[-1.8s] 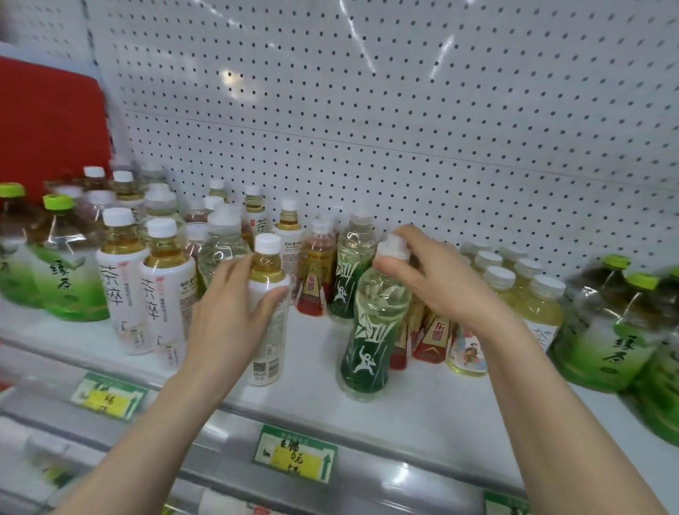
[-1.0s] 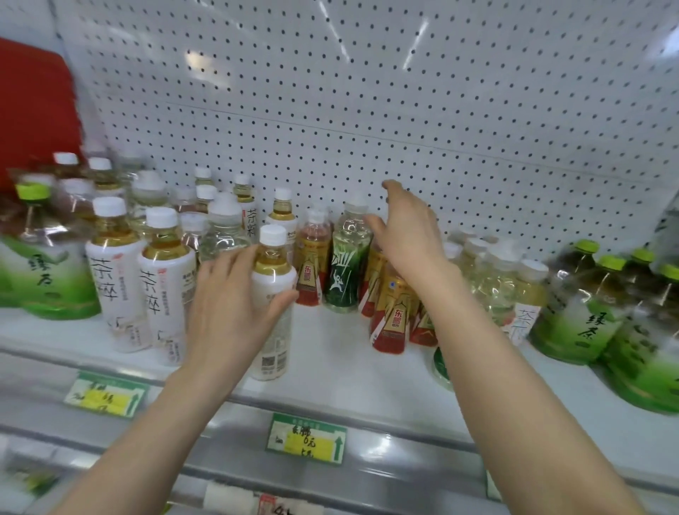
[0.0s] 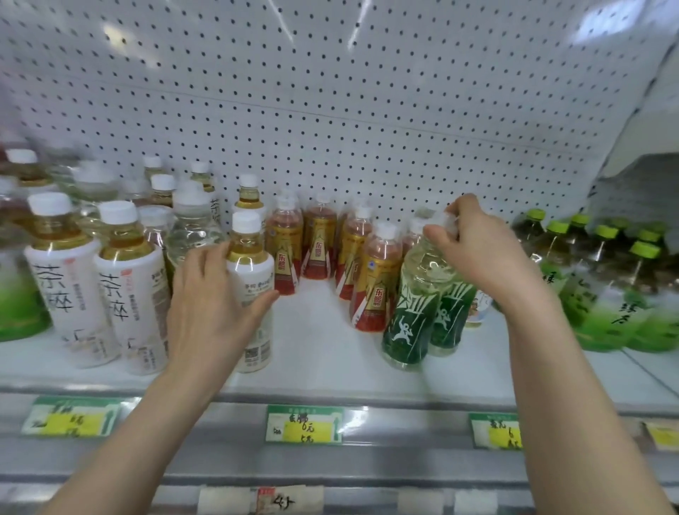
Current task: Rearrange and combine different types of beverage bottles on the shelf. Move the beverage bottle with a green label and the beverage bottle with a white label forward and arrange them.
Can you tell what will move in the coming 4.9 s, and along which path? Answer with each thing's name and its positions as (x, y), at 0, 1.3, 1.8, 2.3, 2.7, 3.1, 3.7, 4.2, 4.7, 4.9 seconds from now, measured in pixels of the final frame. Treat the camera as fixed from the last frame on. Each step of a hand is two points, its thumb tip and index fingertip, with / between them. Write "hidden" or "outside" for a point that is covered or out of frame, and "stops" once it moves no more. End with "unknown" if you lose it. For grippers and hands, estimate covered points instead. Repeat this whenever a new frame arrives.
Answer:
clear sports drink bottle with green label: (456, 299) (456, 299) (456, 299) (542, 289) (533, 299) stops
clear sports drink bottle with green label: (418, 295) (420, 285) (420, 285) (480, 294) stops
red and gold drink bottle: (376, 278) (351, 250) (358, 250) stops
red and gold drink bottle: (414, 239) (414, 239) (414, 239) (414, 239) (418, 268) (389, 289) (282, 262) (287, 263) (298, 259) (298, 259)
left hand: (277, 293)/(226, 239) (259, 294)/(228, 241) (395, 322)/(379, 264) (480, 327)/(462, 278) (431, 260)/(396, 225) (403, 287)/(380, 244) (254, 300)/(201, 248) (256, 295)/(218, 247) (342, 302)/(327, 261) (449, 321)/(424, 273)
right hand: (425, 226)/(445, 215) (316, 240)/(329, 199) (476, 244)/(521, 225) (533, 263)/(571, 244) (566, 255)/(589, 234) (393, 242)/(398, 219) (268, 225)/(283, 200) (279, 238)/(296, 201) (482, 250)/(497, 221) (536, 268)/(578, 243)

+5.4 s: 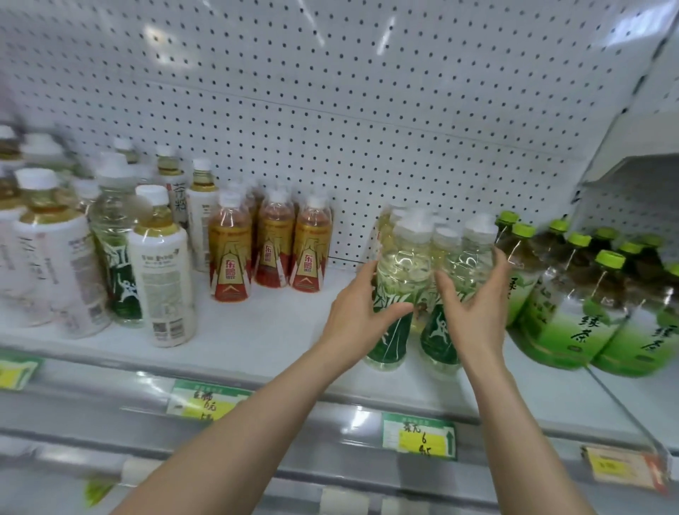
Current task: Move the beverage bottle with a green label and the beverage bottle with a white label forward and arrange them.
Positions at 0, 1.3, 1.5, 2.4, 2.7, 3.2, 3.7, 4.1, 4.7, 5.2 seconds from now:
clear sports drink bottle with green label: (458, 295) outside outside (1, 213) stops
clear sports drink bottle with green label: (399, 292) outside outside outside outside outside outside outside stops
left hand: (414, 303)/(390, 263) outside outside outside outside outside outside outside outside outside
right hand: (437, 268)/(495, 242) outside outside outside outside outside outside outside outside outside

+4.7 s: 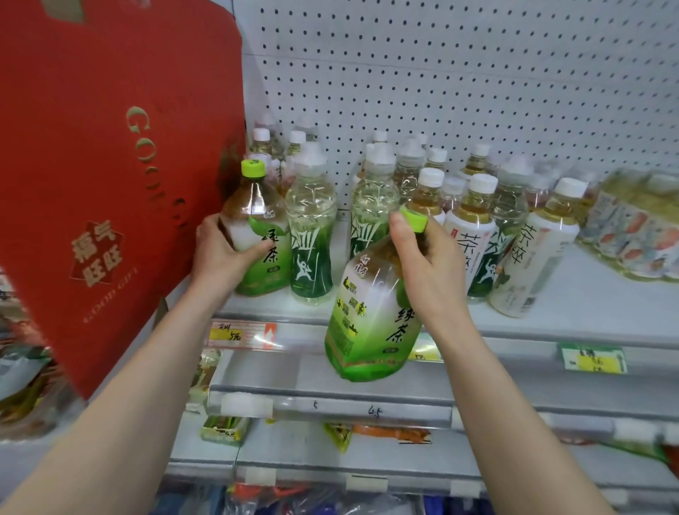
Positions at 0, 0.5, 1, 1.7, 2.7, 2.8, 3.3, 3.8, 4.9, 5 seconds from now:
large green tea bottle: (378, 297) (426, 324) outside outside outside outside outside stops
large green tea bottle: (258, 230) (264, 234) outside outside outside outside outside outside outside outside
left hand: (271, 243)/(227, 217) (285, 255)/(209, 224) outside/(580, 279) outside outside outside outside outside outside outside
right hand: (395, 213)/(393, 243) (456, 233)/(441, 256) outside outside outside outside outside outside outside outside

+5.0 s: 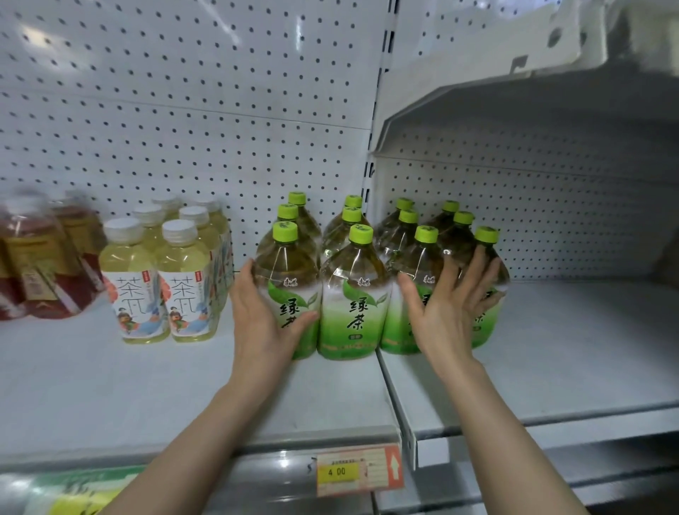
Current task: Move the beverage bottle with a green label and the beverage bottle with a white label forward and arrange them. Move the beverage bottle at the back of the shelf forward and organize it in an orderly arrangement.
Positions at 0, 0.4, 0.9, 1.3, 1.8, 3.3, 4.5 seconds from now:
large green tea bottle: (480, 289) (475, 294) (408, 323) hidden hidden hidden hidden
left hand: (316, 313)/(250, 258) (288, 316)/(245, 258) outside outside outside outside outside
right hand: (405, 274)/(445, 260) (405, 274)/(451, 260) (161, 277)/(191, 237) outside outside outside outside

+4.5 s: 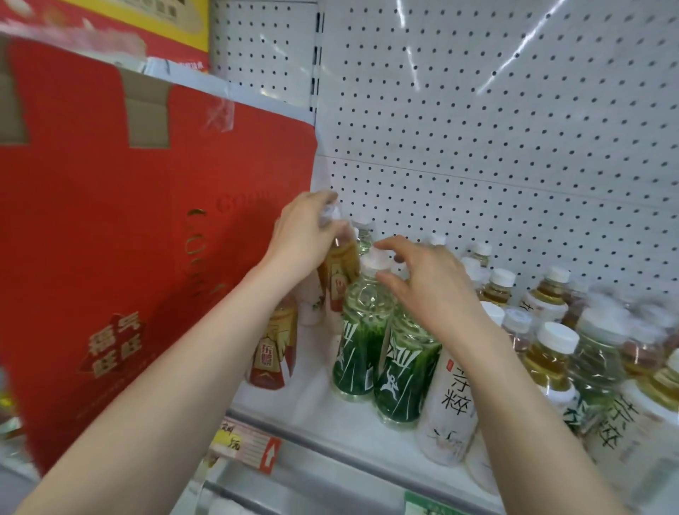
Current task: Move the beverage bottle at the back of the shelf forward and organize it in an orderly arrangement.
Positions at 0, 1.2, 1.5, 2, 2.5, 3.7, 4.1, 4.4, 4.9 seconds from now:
red and gold drink bottle: (274, 334) (323, 379) (525, 478) outside outside outside outside outside hidden
red and gold drink bottle: (338, 265) (443, 366) (634, 432) outside outside outside outside outside hidden
left hand: (346, 222)/(336, 193) (335, 320)/(328, 314) (561, 405)/(472, 338) outside outside outside outside outside (344, 330)/(348, 293)
right hand: (377, 270)/(377, 241) (412, 380)/(443, 334) (623, 453)/(632, 391) outside outside outside outside outside (477, 261)/(460, 238)

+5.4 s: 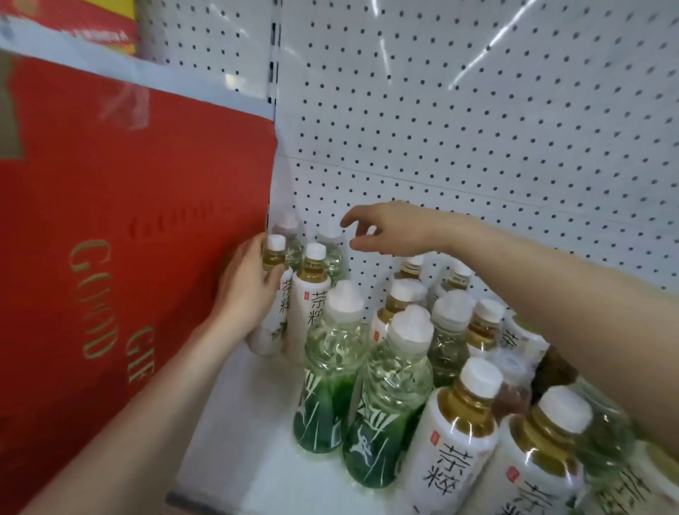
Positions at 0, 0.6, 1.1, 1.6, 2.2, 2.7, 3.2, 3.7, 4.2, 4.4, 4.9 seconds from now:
clear sports drink bottle with green label: (387, 398) (387, 398) (387, 398) (387, 398) (387, 398) (362, 407) (278, 414) (274, 415) (278, 410) (279, 412) (271, 410)
clear sports drink bottle with green label: (331, 370) (331, 370) (331, 370) (289, 305) (281, 273) stops
clear sports drink bottle with green label: (448, 345) (448, 345) (448, 345) (448, 345) (448, 345) (430, 382) (324, 360) (299, 327) (297, 326) (297, 326) (326, 317)
tea bottle with white label: (272, 297) (231, 333) (185, 330) stops
tea bottle with white label: (308, 303) (274, 339) (242, 393) stops
tea bottle with white label: (397, 313) (397, 313) (397, 313) (397, 313) (397, 313) (397, 313) (397, 313) (397, 313) (369, 374) (375, 394) (375, 394)
left hand: (280, 265)/(272, 234) (242, 279)/(239, 266) (237, 314)/(233, 271) (257, 318)/(260, 284) (325, 304)/(322, 271) (397, 353)/(389, 318) (283, 351)/(284, 319) (283, 351)/(283, 306) (289, 351)/(293, 313) (294, 339)/(292, 312) (274, 353)/(279, 302)
right hand: (348, 242)/(341, 226) (277, 290)/(286, 282) (278, 312)/(296, 293) (293, 274)/(281, 256) (356, 263)/(351, 243) (433, 335)/(421, 297) (323, 305)/(321, 273) (309, 286)/(309, 269) (384, 333)/(384, 317) (356, 326)/(364, 299) (334, 271)/(330, 253)

